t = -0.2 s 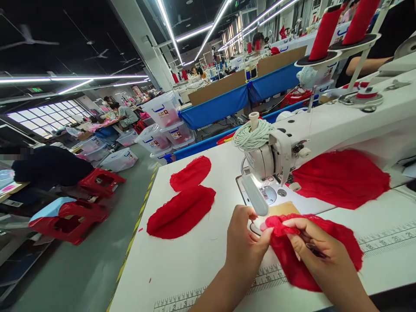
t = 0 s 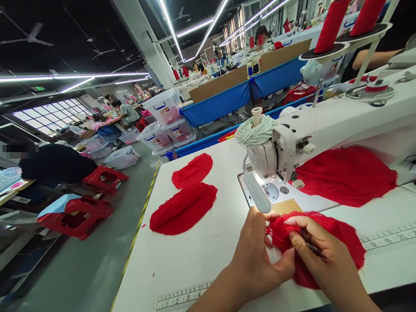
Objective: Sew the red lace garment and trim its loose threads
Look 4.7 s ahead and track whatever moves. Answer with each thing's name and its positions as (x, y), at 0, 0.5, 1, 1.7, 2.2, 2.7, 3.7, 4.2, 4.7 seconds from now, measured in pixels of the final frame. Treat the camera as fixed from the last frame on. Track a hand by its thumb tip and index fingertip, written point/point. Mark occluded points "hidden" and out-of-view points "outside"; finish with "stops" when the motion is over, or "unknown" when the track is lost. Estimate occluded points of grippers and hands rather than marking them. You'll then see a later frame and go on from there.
red lace garment piece: (315, 243) (317, 238) (298, 237) (313, 222) (308, 226) (307, 223) (304, 219) (310, 228) (310, 225)
black thread snips: (313, 248) (303, 249) (305, 230) (363, 209) (365, 213) (365, 213) (365, 213) (359, 223) (354, 233)
wooden-handled awl: hidden hidden hidden outside (412, 229) (351, 251) (304, 233) hidden hidden
left hand: (287, 248)/(280, 220) (266, 230)/(279, 220) (286, 228)/(286, 229) (276, 212)/(276, 220) (277, 218)/(274, 223) (282, 219)/(284, 227) (283, 224)/(284, 238) (280, 219)/(281, 232) (279, 217)/(279, 227)
right hand: (290, 228)/(285, 228) (281, 236)/(277, 231) (282, 222)/(282, 209) (364, 212)/(356, 202) unknown

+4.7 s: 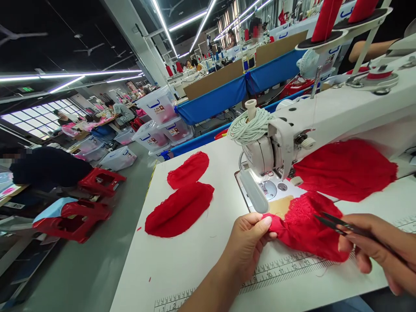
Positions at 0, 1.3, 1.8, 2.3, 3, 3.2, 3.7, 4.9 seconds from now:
red lace garment piece: (310, 225) (302, 226) (307, 225) (309, 214) (300, 218) (305, 212) (304, 215) (308, 215)
black thread snips: (356, 231) (299, 221) (330, 210) (367, 197) stops
left hand: (277, 217)/(278, 228) (281, 221)/(279, 235) (279, 219)/(276, 227) (284, 223)/(283, 231) (281, 222)/(278, 234) (281, 221)/(280, 226) (276, 215)/(278, 225) (279, 220)/(280, 228)
right hand: (347, 234)/(321, 216) (307, 226)/(288, 215) unknown

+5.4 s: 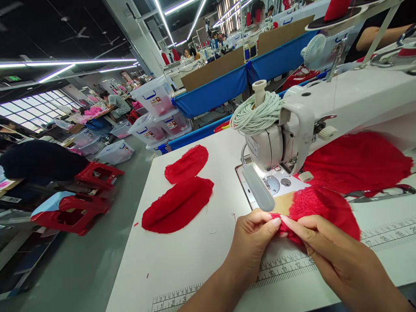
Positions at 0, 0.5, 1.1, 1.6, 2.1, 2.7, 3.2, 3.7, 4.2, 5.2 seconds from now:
wooden-handled awl: hidden hidden hidden (333, 250) (328, 226) hidden hidden hidden hidden (318, 242)
left hand: (286, 219)/(288, 233) (286, 218)/(287, 232) (285, 219)/(288, 232) (287, 219)/(288, 231) (287, 221)/(289, 231) (294, 224)/(287, 225) (287, 219)/(280, 219) (286, 219)/(281, 221) (285, 219)/(280, 221) (285, 221)/(284, 227)
right hand: (307, 241)/(280, 219) (303, 239)/(283, 219) (303, 237)/(281, 218) (302, 230)/(288, 217) (304, 209)/(303, 220) (304, 228)/(281, 209) (308, 242)/(277, 216) (305, 238)/(279, 216) (307, 240)/(279, 216) (300, 223)/(287, 217)

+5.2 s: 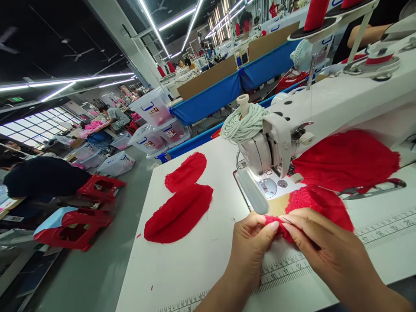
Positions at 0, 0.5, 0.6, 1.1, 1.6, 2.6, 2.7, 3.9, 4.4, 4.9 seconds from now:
red lace garment piece: (313, 211) (302, 220) (309, 212) (304, 218) (315, 212) (315, 212) (315, 212) (315, 222) (315, 222) (314, 217)
black thread snips: (372, 189) (372, 189) (372, 189) (372, 189) (372, 189) (372, 189) (372, 189) hidden hidden (324, 248)
wooden-handled awl: (312, 242) (333, 228) (317, 236) (313, 223) (316, 230) (323, 246) (328, 242) (388, 202) hidden hidden
left hand: (280, 223)/(281, 228) (281, 223)/(280, 235) (281, 223)/(280, 235) (283, 225)/(281, 234) (280, 220)/(284, 234) (278, 220)/(287, 238) (278, 220)/(286, 236) (279, 221)/(287, 236) (280, 221)/(284, 230) (277, 226)/(289, 227)
right hand: (294, 224)/(282, 218) (302, 213)/(304, 226) (294, 218)/(294, 233) (304, 213)/(298, 218) (303, 240)/(277, 218) (297, 231)/(277, 224) (296, 232)/(277, 223) (359, 194)/(348, 188) unknown

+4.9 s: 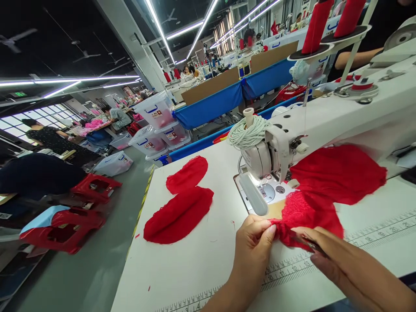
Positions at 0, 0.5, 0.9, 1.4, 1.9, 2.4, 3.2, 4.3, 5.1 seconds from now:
red lace garment piece: (309, 219) (305, 213) (304, 217) (303, 211) (307, 212) (306, 212) (304, 218) (307, 216) (308, 211)
black thread snips: (317, 248) (301, 232) (314, 229) (300, 233) (303, 227) (314, 230) (360, 204) stops
left hand: (275, 227)/(286, 228) (276, 228)/(286, 230) (275, 226)/(285, 234) (275, 227)/(285, 232) (276, 223)/(285, 232) (279, 222)/(283, 231) (277, 218)/(281, 229) (276, 220)/(280, 231) (279, 223)/(285, 231)
right hand: (307, 247)/(292, 226) (300, 233)/(288, 224) (303, 232)/(289, 219) (297, 238)/(284, 225) (286, 226)/(282, 223) (293, 221)/(289, 225) unknown

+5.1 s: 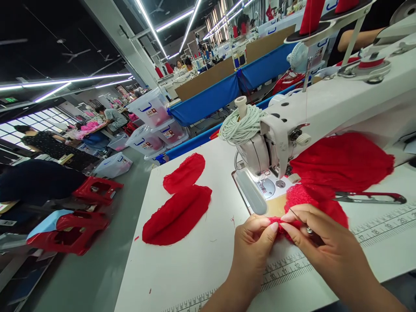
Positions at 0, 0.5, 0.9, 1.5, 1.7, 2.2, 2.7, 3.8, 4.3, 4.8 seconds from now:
wooden-handled awl: (309, 231) (311, 223) (304, 228) (302, 227) (309, 222) hidden hidden hidden (312, 238) (316, 228)
left hand: (280, 222)/(287, 229) (281, 225)/(288, 237) (282, 226)/(288, 236) (283, 226)/(287, 237) (284, 227)/(288, 239) (278, 218)/(283, 235) (278, 222)/(286, 233) (278, 223)/(287, 234) (278, 222)/(288, 233) (282, 225)/(288, 240)
right hand: (286, 223)/(284, 225) (293, 212)/(294, 222) (281, 221)/(285, 230) (283, 221)/(286, 229) (292, 214)/(293, 224) (309, 239)/(283, 215) (311, 251)/(282, 221) (301, 246)/(278, 223) (294, 228)/(286, 222) (293, 223)/(293, 234)

